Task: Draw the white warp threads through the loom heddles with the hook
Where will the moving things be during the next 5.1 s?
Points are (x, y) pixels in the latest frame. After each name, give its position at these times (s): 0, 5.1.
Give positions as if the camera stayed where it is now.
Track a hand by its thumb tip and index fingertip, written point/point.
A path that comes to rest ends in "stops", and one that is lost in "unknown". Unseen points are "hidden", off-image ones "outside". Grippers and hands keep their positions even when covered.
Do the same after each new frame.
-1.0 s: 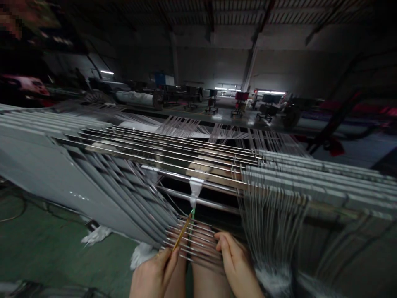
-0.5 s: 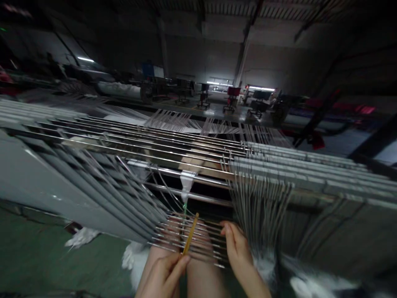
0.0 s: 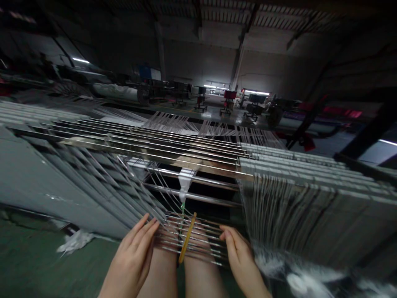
right hand: (227, 233)/(219, 229) (226, 220)/(224, 215)

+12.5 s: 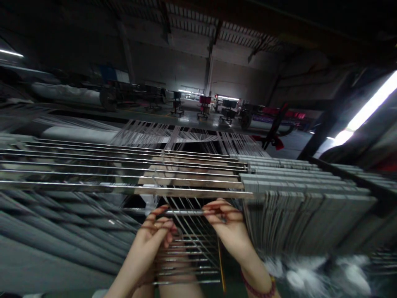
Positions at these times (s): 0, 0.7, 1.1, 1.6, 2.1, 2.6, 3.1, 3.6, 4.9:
bunch of white warp threads: hidden hidden hidden hidden hidden hidden (216, 246) (239, 253) (232, 246)
left hand: (174, 219)/(173, 211) (169, 219)/(172, 210) (177, 232)/(185, 233) (181, 240)/(189, 239) (170, 217)/(171, 208) (185, 250)/(191, 253) (191, 277)/(198, 253) (177, 249)/(169, 227) (172, 228)/(179, 225)

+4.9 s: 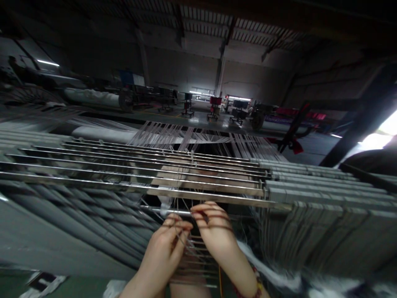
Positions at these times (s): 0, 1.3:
left hand: (186, 230)/(193, 227) (176, 226)/(179, 218)
right hand: (199, 211)/(193, 212) (211, 241)/(199, 240)

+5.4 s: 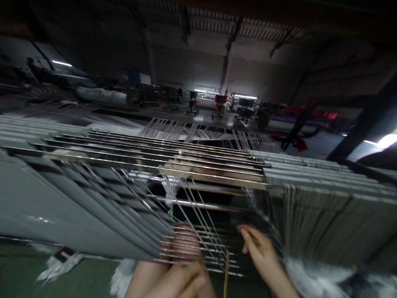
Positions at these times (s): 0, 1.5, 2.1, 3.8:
right hand: (241, 229)/(234, 227) (221, 223)/(216, 222) (215, 223)/(211, 225) (215, 242)/(205, 243)

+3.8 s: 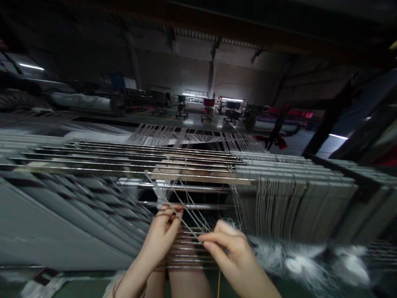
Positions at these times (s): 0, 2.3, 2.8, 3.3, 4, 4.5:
yellow stick tool: (219, 283) hidden hidden (220, 267) stops
bunch of white warp threads: (234, 228) hidden (251, 259) hidden hidden hidden

